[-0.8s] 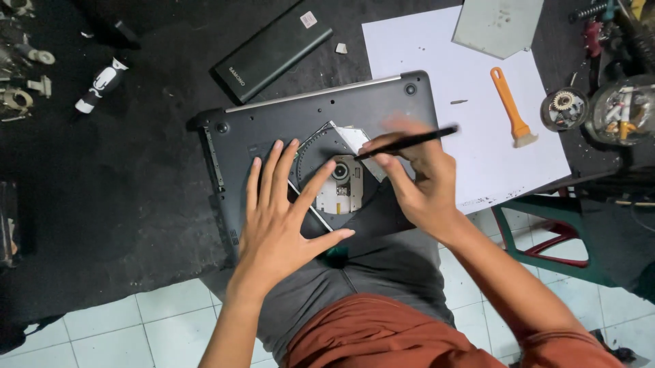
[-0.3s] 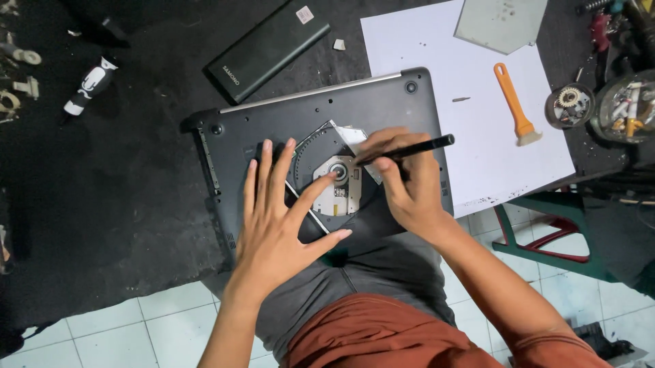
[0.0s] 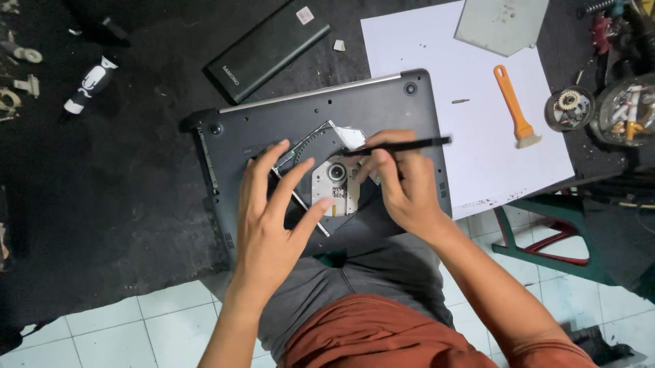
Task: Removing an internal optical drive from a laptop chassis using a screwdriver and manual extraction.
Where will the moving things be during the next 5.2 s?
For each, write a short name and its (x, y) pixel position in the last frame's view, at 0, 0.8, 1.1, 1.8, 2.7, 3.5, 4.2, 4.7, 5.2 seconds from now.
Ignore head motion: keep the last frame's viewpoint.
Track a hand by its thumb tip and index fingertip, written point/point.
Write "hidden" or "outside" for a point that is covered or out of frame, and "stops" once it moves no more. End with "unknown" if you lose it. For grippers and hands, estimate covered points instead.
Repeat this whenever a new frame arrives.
left hand: (327, 197)/(313, 163) (336, 176)/(321, 130) (336, 179)/(322, 134) (334, 178)/(323, 138) (327, 171)/(324, 140) (333, 179)/(324, 140) stops
right hand: (380, 151)/(369, 144) (356, 165)/(361, 152) (355, 166)/(358, 157) (358, 162)/(360, 156) (365, 158)/(366, 155) (356, 163)/(359, 158) stops

